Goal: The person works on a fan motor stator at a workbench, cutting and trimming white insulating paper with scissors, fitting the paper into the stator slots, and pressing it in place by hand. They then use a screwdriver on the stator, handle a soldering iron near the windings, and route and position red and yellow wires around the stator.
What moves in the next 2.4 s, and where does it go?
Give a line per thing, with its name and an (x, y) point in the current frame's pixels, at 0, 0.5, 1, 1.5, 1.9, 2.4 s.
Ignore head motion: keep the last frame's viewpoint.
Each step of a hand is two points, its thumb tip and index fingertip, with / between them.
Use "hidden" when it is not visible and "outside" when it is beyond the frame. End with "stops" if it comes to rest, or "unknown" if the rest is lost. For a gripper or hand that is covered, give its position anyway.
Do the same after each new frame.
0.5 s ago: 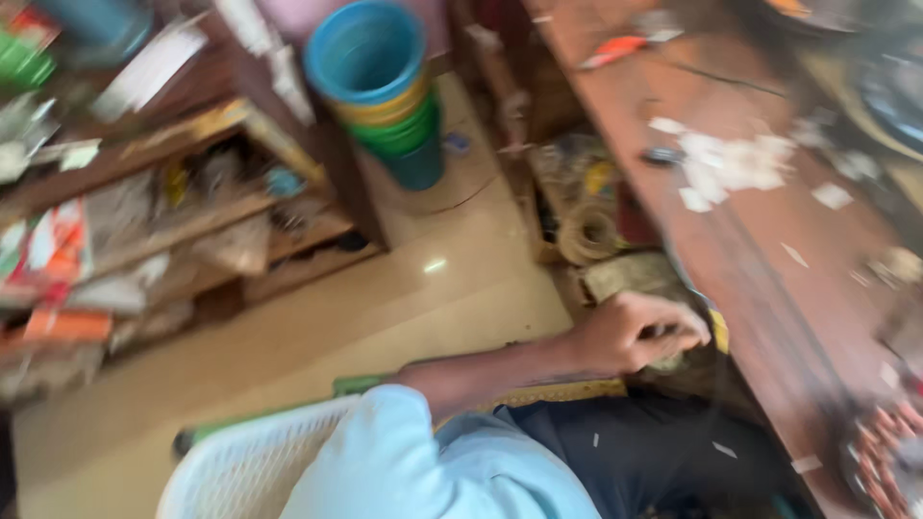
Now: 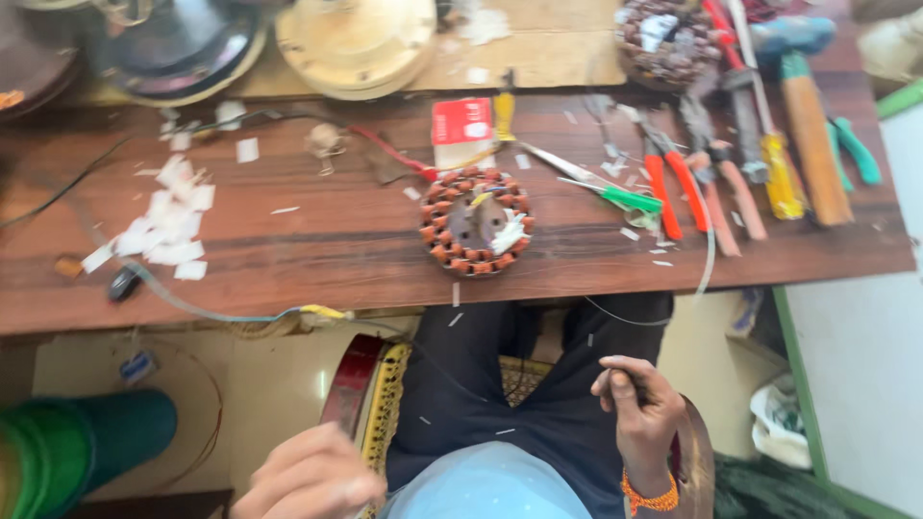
left hand: (381, 503)/(365, 466) (436, 286)/(423, 239) (449, 221)/(473, 195) (479, 222)/(485, 195) (469, 222)/(486, 199) (468, 200)/(469, 184)
right hand: (616, 370)/(605, 361) (641, 378)/(634, 365) (620, 382)/(615, 368) (611, 373)/(604, 356) (615, 365)/(610, 350) (621, 365)/(613, 352)

